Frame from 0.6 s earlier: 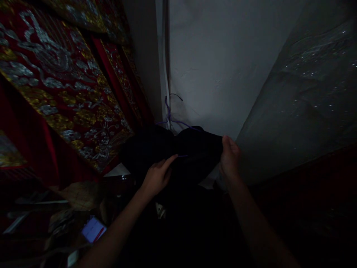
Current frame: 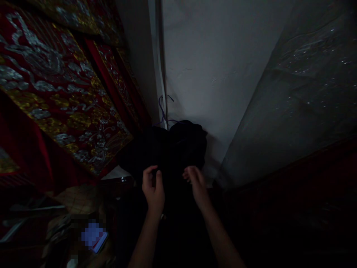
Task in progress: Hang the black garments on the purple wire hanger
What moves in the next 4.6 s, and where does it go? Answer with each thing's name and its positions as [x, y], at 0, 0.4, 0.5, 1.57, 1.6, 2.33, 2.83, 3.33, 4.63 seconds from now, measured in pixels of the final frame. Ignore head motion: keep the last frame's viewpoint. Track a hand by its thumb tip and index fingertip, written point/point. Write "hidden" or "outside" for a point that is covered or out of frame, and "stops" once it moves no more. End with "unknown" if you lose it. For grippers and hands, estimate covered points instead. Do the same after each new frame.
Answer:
black garment: [169, 160] [166, 159] [166, 159] [169, 158] [167, 160] [172, 165] [171, 170] [168, 160] [173, 183]
left hand: [158, 172]/[156, 168] [160, 179]/[151, 174] [161, 179]/[151, 174] [170, 189]/[172, 189] [170, 188]/[172, 189] [171, 142]/[175, 142] [165, 143]/[166, 143] [130, 170]/[131, 174] [139, 186]/[139, 189]
right hand: [188, 168]/[186, 172] [171, 180]/[170, 191] [171, 180]/[171, 192] [170, 161]/[172, 170] [171, 155]/[173, 164] [173, 143]/[173, 157] [170, 150]/[170, 162] [171, 183]/[173, 199] [179, 148]/[181, 154]

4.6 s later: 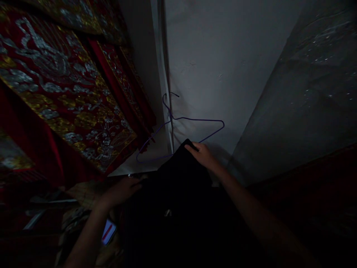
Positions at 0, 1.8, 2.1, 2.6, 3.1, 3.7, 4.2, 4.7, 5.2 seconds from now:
black garment: [177, 182] [184, 157] [169, 172] [174, 209] [175, 149] [168, 160] [165, 162] [170, 156] [169, 156]
purple wire hanger: [173, 123] [165, 117] [144, 140] [165, 164] [179, 107] [171, 118] stops
left hand: [144, 184]/[145, 187] [146, 134]/[146, 132] [146, 134]/[149, 132] [188, 154]/[188, 149] [157, 164]/[161, 160] [158, 177]/[157, 174] unknown
right hand: [184, 147]/[185, 153] [232, 118]/[212, 122] [216, 167]/[189, 165] [176, 174]/[175, 154] [197, 137]/[203, 112] [187, 165]/[187, 164] [175, 177]/[175, 184] [178, 183]/[179, 194] [180, 141]/[180, 149]

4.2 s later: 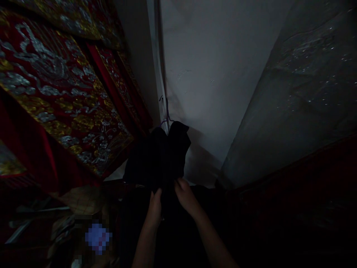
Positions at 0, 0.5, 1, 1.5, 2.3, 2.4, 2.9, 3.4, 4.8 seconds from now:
black garment: [163, 164] [168, 158] [166, 158] [171, 166] [178, 154] [180, 155] [178, 189] [175, 184] [168, 177]
right hand: [172, 178]/[172, 185] [176, 184]/[177, 195] [177, 142]/[177, 150] [170, 144]/[170, 155] [165, 180]/[167, 190] [173, 176]/[174, 185] [173, 181]/[170, 168] [177, 140]/[173, 142] [186, 156]/[179, 154]

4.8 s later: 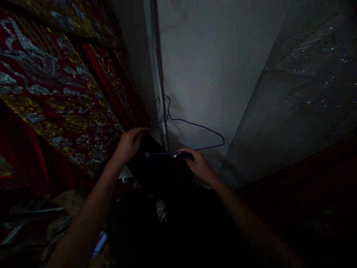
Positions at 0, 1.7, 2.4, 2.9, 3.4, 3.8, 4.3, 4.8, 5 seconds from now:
black garment: [165, 179] [178, 162] [183, 161] [172, 186] [137, 192] [163, 174] [168, 152] [172, 163] [171, 162]
purple wire hanger: [170, 123] [166, 120] [168, 121] [159, 145] [107, 157] [140, 138] [160, 111] [162, 119] [163, 123]
left hand: [145, 135]/[149, 128] [141, 136]/[142, 134] [163, 141]/[158, 129] [169, 160]/[171, 150] [110, 163]/[113, 166] [134, 142]/[135, 135] [148, 153]/[152, 142] [166, 175]/[172, 163] [167, 173]/[167, 164]
right hand: [183, 157]/[176, 155] [218, 133]/[206, 136] [194, 146]/[190, 139] [183, 226]/[177, 211] [182, 152]/[184, 135] [199, 136]/[194, 136] [211, 115]/[205, 115] unknown

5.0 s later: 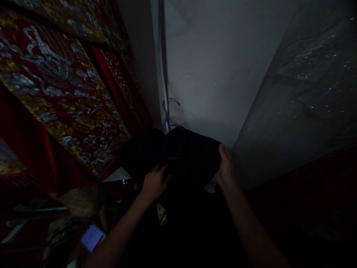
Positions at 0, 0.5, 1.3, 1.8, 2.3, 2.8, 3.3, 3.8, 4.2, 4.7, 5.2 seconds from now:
black garment: [174, 164] [174, 162] [173, 166] [173, 165] [174, 164] [174, 164] [174, 164] [167, 161] [171, 169] [169, 165] [172, 160]
left hand: [169, 175]/[169, 165] [172, 189]/[166, 176] [175, 197]/[180, 199] [174, 197]/[175, 204] [173, 198]/[175, 204] [173, 199]/[175, 205] [173, 199]/[174, 205] [173, 189]/[173, 190] [169, 153]/[172, 148] [163, 148]/[163, 149] [136, 177]/[135, 182]
right hand: [220, 143]/[213, 142] [195, 177]/[195, 179] [177, 188]/[180, 198] [175, 190]/[178, 197] [174, 191]/[178, 199] [175, 195]/[178, 202] [176, 196]/[177, 203] [178, 142]/[177, 147] [174, 149]/[173, 154] [173, 153]/[174, 159] [177, 181]/[177, 188]

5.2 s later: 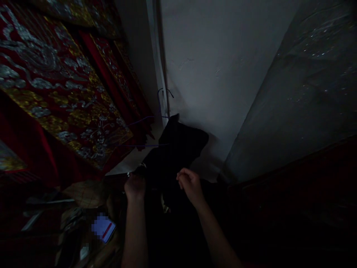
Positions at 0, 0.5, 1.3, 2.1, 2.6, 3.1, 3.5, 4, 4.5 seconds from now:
black garment: [174, 153] [178, 198] [175, 182] [177, 171] [185, 159] [184, 160] [188, 156] [173, 162] [168, 194]
purple wire hanger: [163, 118] [163, 118] [163, 118] [168, 119] [163, 117] [164, 118] [165, 109] [141, 125] [156, 169]
left hand: [139, 170]/[137, 175] [179, 172]/[180, 172] [158, 187]/[158, 189] [147, 134]/[151, 132] [142, 127]/[146, 126] [142, 133]/[142, 133] [143, 119]/[145, 112] [140, 128]/[139, 122] [175, 153]/[188, 149]
right hand: [179, 173]/[179, 180] [181, 172]/[174, 175] [181, 143]/[177, 145] [208, 142]/[211, 124] [212, 125]/[213, 130] [222, 119]/[209, 127] [221, 118]/[218, 126] [192, 131]/[194, 143] [180, 148]/[175, 137]

